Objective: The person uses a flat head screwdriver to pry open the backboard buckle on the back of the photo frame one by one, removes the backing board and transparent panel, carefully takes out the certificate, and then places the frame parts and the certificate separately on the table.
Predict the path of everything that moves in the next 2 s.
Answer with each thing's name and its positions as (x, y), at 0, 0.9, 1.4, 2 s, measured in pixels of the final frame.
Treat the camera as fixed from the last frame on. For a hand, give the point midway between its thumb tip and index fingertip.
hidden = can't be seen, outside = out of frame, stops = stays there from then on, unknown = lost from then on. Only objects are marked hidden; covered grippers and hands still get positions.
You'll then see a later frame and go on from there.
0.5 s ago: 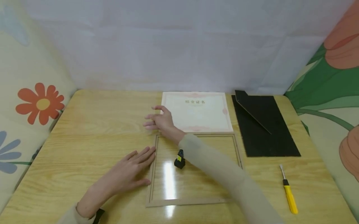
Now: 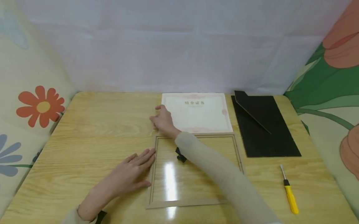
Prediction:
right hand: (142, 112) (138, 117) (142, 115) (195, 140)

